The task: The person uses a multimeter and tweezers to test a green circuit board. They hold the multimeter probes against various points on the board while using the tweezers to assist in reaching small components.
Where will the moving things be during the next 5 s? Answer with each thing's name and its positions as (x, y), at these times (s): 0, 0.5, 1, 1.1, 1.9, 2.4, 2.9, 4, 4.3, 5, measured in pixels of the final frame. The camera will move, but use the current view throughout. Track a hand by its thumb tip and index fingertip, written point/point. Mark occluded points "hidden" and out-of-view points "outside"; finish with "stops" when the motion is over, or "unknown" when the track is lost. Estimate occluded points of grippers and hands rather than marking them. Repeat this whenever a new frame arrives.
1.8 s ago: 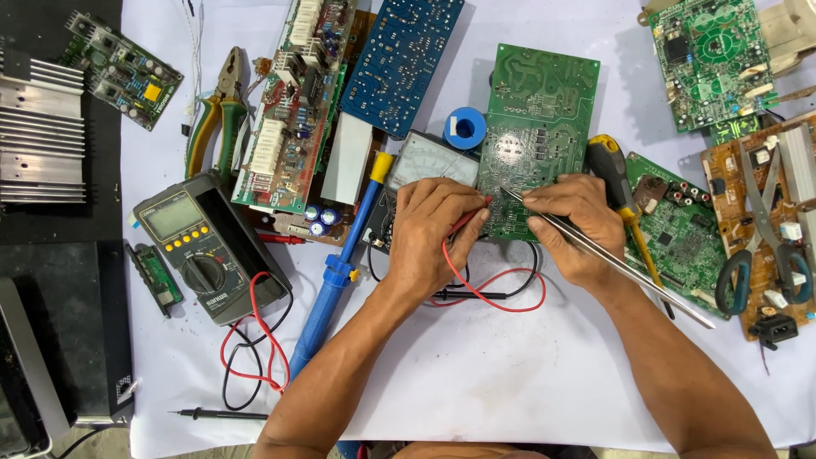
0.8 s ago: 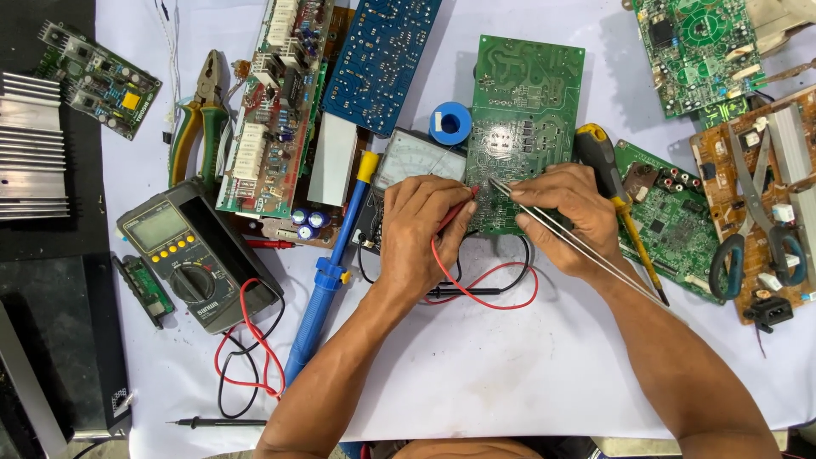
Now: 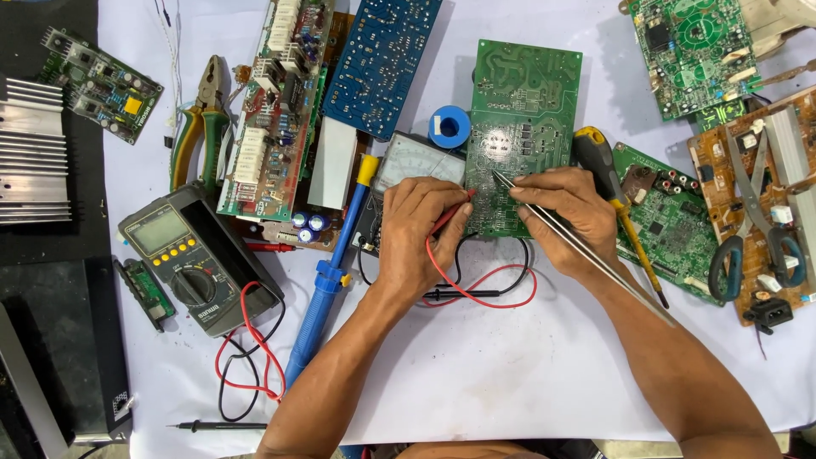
long metal tweezers: (584, 249) (585, 252) (595, 253) (581, 255) (600, 255) (602, 255) (619, 254) (596, 245) (595, 255) (606, 249)
left hand: (472, 205)/(469, 200) (476, 207)/(474, 203) (474, 206)/(472, 201) (476, 208)/(474, 205) (479, 217)/(474, 217) (474, 210)/(471, 208) stops
right hand: (516, 213)/(512, 200) (516, 214)/(513, 199) (519, 219)/(517, 206) (516, 217)/(514, 202) (524, 220)/(521, 211) (526, 213)/(524, 207) (536, 205)/(539, 204) (519, 210)/(521, 201) (517, 219)/(518, 206) (521, 219)/(522, 209)

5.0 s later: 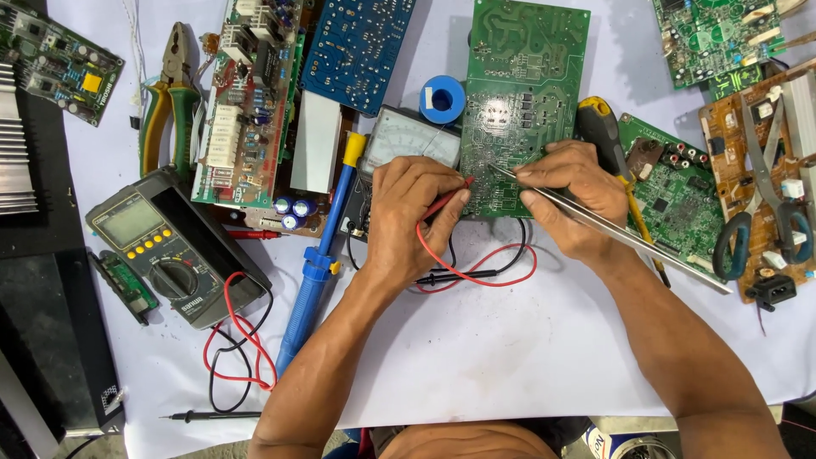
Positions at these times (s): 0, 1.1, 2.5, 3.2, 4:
long metal tweezers: (608, 228) (606, 221) (575, 231) (598, 229) (597, 231)
red multimeter probe: (445, 199) (437, 201) (430, 189) (431, 190) (434, 195)
left hand: (468, 189)/(464, 187) (464, 192)/(459, 195) (451, 177)/(445, 176) (452, 179)/(447, 175) (456, 183)/(450, 180)
right hand: (517, 197)/(518, 187) (510, 203)/(510, 192) (499, 203)/(497, 188) (517, 186)/(519, 177) (518, 189)/(518, 180)

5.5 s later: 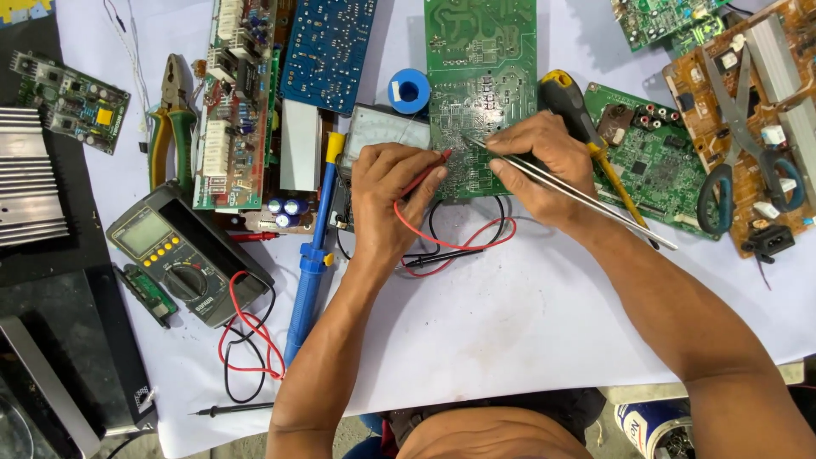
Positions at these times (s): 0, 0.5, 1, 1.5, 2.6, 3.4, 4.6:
long metal tweezers: (574, 193) (566, 198) (560, 206) (559, 195) (571, 194) (575, 189) (581, 194)

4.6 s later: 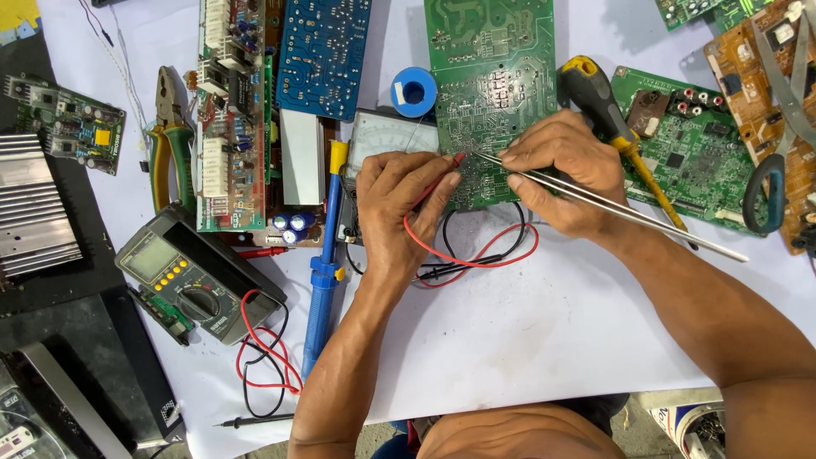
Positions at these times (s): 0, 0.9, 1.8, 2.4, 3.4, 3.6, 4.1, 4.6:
long metal tweezers: (611, 205) (583, 201) (592, 206) (601, 204) (601, 205) (591, 210) (596, 209) (606, 202)
left hand: (456, 173)/(452, 157) (455, 173)/(450, 159) (440, 171)/(437, 168) (440, 174)/(437, 174) (449, 177)/(445, 169) stops

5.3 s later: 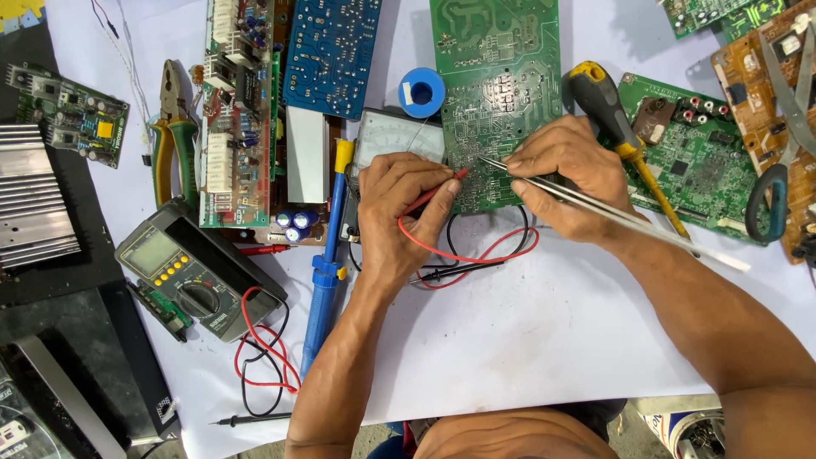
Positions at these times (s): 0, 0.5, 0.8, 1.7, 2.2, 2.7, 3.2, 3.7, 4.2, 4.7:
long metal tweezers: (612, 213) (595, 218) (618, 210) (602, 220) (607, 216) (598, 211) (597, 222) (610, 217) (618, 216) (635, 200)
right hand: (510, 177)/(510, 176) (511, 169)/(512, 164) (510, 176)/(512, 176) (509, 174)/(507, 169) (509, 171)/(511, 167) (508, 171)/(510, 163) (503, 179)/(508, 173) (508, 177)/(509, 174) (511, 180)/(511, 178) (511, 193)/(514, 193)

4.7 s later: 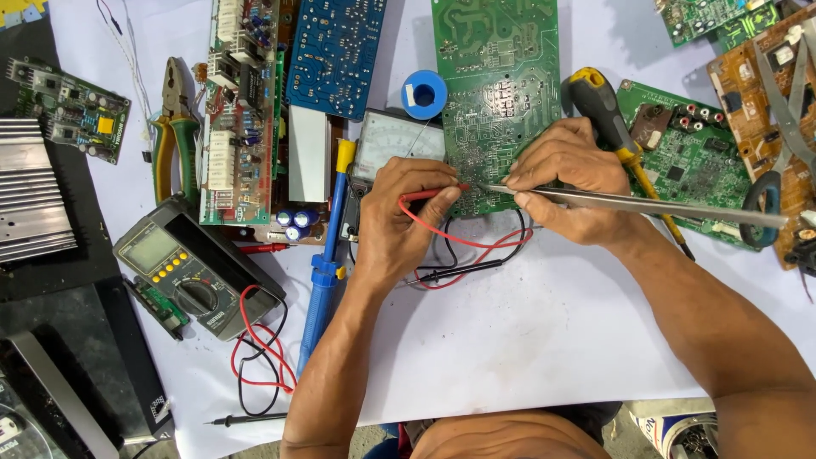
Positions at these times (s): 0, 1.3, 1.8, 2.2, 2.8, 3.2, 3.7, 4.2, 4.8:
long metal tweezers: (634, 204) (603, 214) (624, 218) (601, 225) (593, 234) (589, 232) (593, 213) (594, 222) (590, 226)
red multimeter probe: (432, 194) (438, 194) (440, 198) (441, 199) (434, 214) (429, 210) (425, 191) (429, 183) (432, 185)
left hand: (459, 189)/(456, 185) (462, 189)/(462, 177) (461, 191)/(462, 181) (461, 194)/(462, 185) (460, 208)/(458, 199) (457, 206)/(455, 200) (451, 180)/(451, 173) (451, 172)/(452, 163) (456, 176)/(457, 167)
right hand: (512, 195)/(515, 195) (512, 175)/(513, 171) (513, 188)/(517, 183) (512, 195)/(517, 185) (502, 206)/(500, 195) (503, 196)/(502, 186) (503, 181)/(499, 173) stops

